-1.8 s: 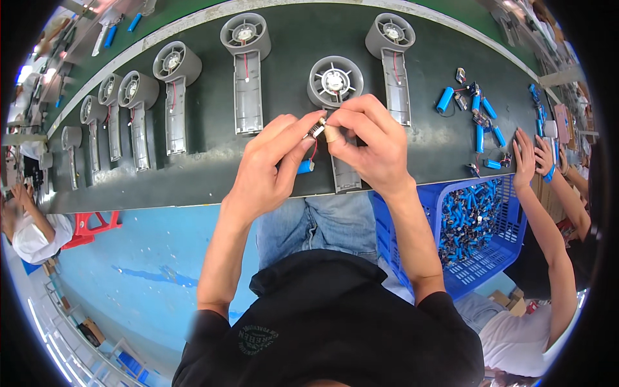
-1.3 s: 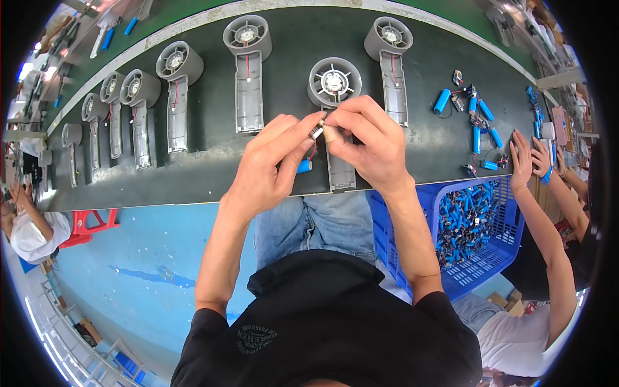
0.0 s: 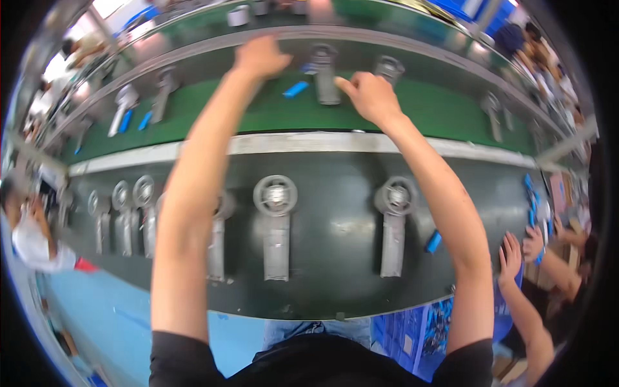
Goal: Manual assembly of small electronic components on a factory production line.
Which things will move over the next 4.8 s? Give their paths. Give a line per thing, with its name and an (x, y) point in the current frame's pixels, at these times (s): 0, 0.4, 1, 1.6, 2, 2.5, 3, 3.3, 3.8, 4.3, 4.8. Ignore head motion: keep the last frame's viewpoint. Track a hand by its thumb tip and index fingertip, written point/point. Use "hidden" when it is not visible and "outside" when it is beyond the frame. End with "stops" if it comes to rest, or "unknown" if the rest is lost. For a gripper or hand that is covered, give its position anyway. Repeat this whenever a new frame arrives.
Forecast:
gray handheld fan housing: (245, 77) (241, 73) (330, 266) (335, 276) stops
blue battery with wired circuit board: (472, 224) (472, 224) (467, 212) (457, 234) (399, 321) (351, 308) (312, 294) (308, 294) (313, 296) (314, 302) (314, 318)
left hand: (287, 57)/(277, 35) (252, 48)/(243, 16) (344, 246)/(338, 213) (383, 258)/(386, 240) (401, 284)/(422, 268) (327, 285)/(331, 277) (317, 274)/(323, 260) (311, 275)/(313, 255) (316, 275)/(319, 256) (315, 275)/(320, 257) (314, 282)/(323, 266)
right hand: (337, 82)/(352, 90) (496, 169)/(498, 173) (473, 208)/(474, 198) (485, 211)/(473, 198) (428, 274)/(405, 254) (355, 275)/(352, 266) (332, 266)/(332, 259) (331, 266)/(330, 260) (330, 264)/(332, 259) (333, 266)/(334, 261) (331, 271)/(336, 271)

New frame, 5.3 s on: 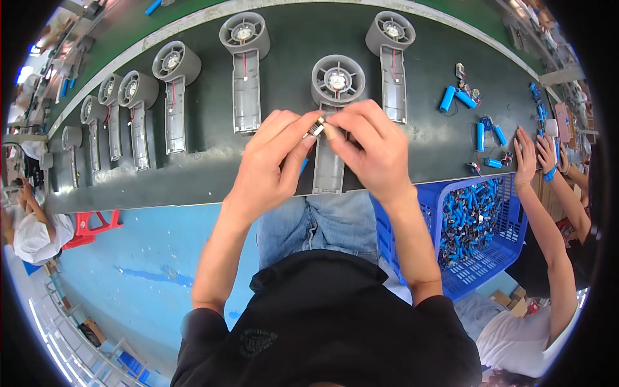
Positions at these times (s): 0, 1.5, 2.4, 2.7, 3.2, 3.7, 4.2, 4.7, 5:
gray handheld fan housing: hidden outside (332, 132) stops
blue battery with wired circuit board: (304, 166) (146, 1) stops
blue battery with wired circuit board: (466, 100) (466, 100) (462, 104) (321, 157) (304, 167) (292, 174) (296, 158) stops
left hand: (307, 141)/(319, 116) outside (379, 99)/(387, 53) (310, 121)/(320, 86) (320, 146)/(318, 138) (296, 141)/(299, 112) (304, 150)/(309, 121) (302, 149)/(311, 122) (299, 148)/(312, 121)
right hand: (328, 129)/(335, 120) (485, 96)/(486, 91) (492, 107)/(501, 96) (394, 118)/(387, 95) (341, 147)/(337, 130) (322, 135)/(325, 126) stops

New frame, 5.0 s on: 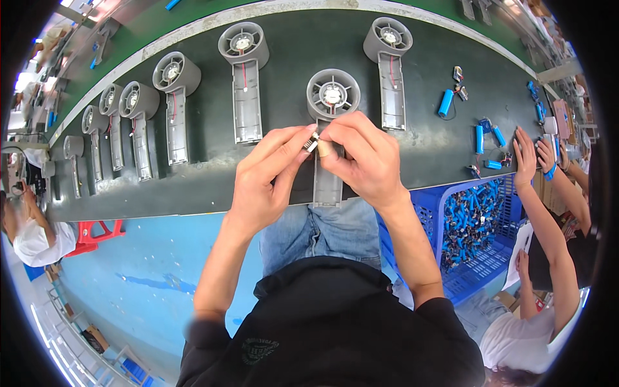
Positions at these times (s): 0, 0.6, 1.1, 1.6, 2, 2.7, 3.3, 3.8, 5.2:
gray handheld fan housing: (331, 135) (331, 135) (303, 7) outside outside stops
gray handheld fan housing: outside outside outside outside outside (352, 111) (339, 136) (326, 138) (326, 137)
gray handheld fan housing: outside outside outside outside outside (447, 45) stops
blue battery with wired circuit board: (300, 163) (300, 161) (259, 79) outside (193, 1) (102, 33) stops
blue battery with wired circuit board: hidden hidden hidden hidden hidden hidden (526, 93) (496, 84) (374, 92)
blue battery with wired circuit board: hidden hidden hidden hidden hidden hidden hidden (485, 76) (473, 96)
left hand: (300, 153)/(312, 126) (301, 147)/(316, 124) (263, 22)/(279, 9) outside outside (323, 101)/(340, 46) (308, 125)/(319, 79) (305, 120)/(317, 76) (364, 155)/(384, 130)
right hand: (322, 138)/(329, 133) (325, 137)/(331, 128) (322, 41)/(329, 52) outside outside (434, 67)/(454, 54) (524, 85)/(538, 93) (491, 88)/(497, 86) (379, 89)/(349, 91)

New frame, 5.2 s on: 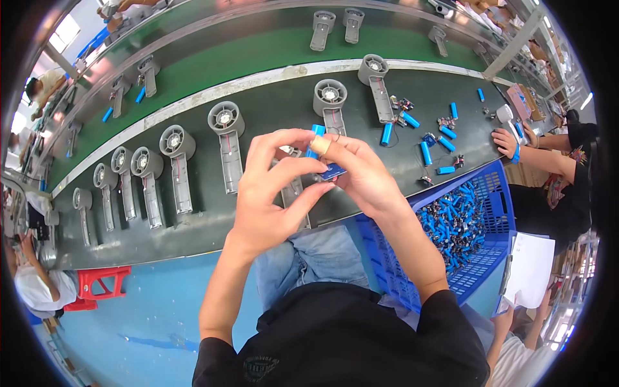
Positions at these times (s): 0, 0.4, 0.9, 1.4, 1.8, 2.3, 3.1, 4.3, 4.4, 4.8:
blue battery with wired circuit board: (315, 141) (332, 177) (254, 227) (263, 214) (269, 205) (259, 212) (266, 202) (275, 203) (275, 203) (277, 208)
left hand: (317, 185)/(322, 164) (275, 183)/(283, 168) (245, 203)/(247, 194) (293, 199)/(287, 200) (276, 198)/(273, 189) (272, 196)/(267, 170) (270, 194)/(273, 173) (271, 197)/(282, 174) stops
right hand: (319, 138)/(302, 144) (323, 159)/(324, 177) (313, 191)/(304, 183) (304, 182)/(292, 176) (289, 192)/(282, 183) (288, 184)/(289, 178) (285, 182)/(286, 176) (288, 182)/(290, 178) stops

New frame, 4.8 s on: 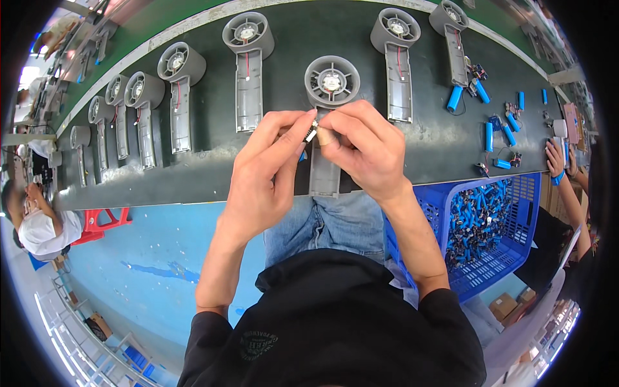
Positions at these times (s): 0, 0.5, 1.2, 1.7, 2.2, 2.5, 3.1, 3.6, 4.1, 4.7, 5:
gray handheld fan housing: (328, 124) (321, 118) outside outside (137, 1) stops
gray handheld fan housing: outside outside outside outside outside (322, 75) (352, 123) (340, 125) stops
blue battery with wired circuit board: (302, 156) (302, 145) outside (149, 22) (134, 25) (117, 29) stops
blue battery with wired circuit board: (521, 101) (521, 101) (521, 101) (521, 101) (521, 101) (521, 101) (525, 107) (350, 142) (313, 135) (281, 130) (280, 157)
left hand: (291, 147)/(314, 115) (291, 133)/(317, 106) outside outside outside (301, 68)/(301, 2) (336, 90)/(334, 40) (351, 157)/(372, 97) (323, 147)/(320, 142) (303, 126)/(311, 118) (307, 136)/(305, 107)
right hand: (323, 125)/(328, 120) (322, 134)/(332, 126) outside outside (492, 27)/(499, 42) (516, 108)/(516, 106) (539, 104)/(538, 102) (363, 152)/(365, 138) (354, 133)/(345, 120) (328, 121)/(329, 113) (329, 120)/(332, 112)

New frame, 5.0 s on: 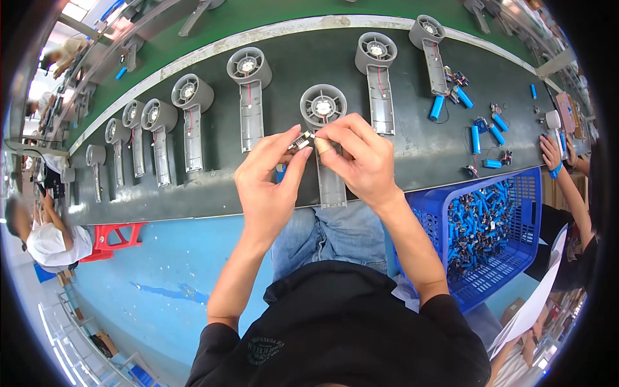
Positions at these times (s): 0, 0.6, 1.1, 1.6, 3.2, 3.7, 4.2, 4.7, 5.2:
gray handheld fan housing: (196, 15) (196, 15) (196, 15) (196, 15) (149, 27) (318, 144) (315, 150) stops
blue battery with wired circuit board: (280, 174) (296, 164) (301, 165) (301, 166) (173, 28) stops
blue battery with wired circuit board: (500, 122) (500, 122) (500, 122) (500, 122) (500, 122) (500, 122) (501, 123) (368, 180) (282, 216)
left hand: (303, 155)/(300, 130) (301, 157)/(308, 132) (302, 155)/(315, 132) (300, 155)/(314, 134) (161, 9)/outside (325, 128)/(305, 85) (342, 124)/(341, 87) (298, 180)/(307, 158) (264, 164)/(273, 145)
right hand: (321, 140)/(323, 133) (323, 141)/(328, 136) (325, 141)/(329, 138) (326, 143)/(329, 139) (470, 26)/(473, 35) (505, 104)/(505, 107) (503, 94)/(495, 95) (345, 144)/(332, 165) (325, 168)/(306, 157)

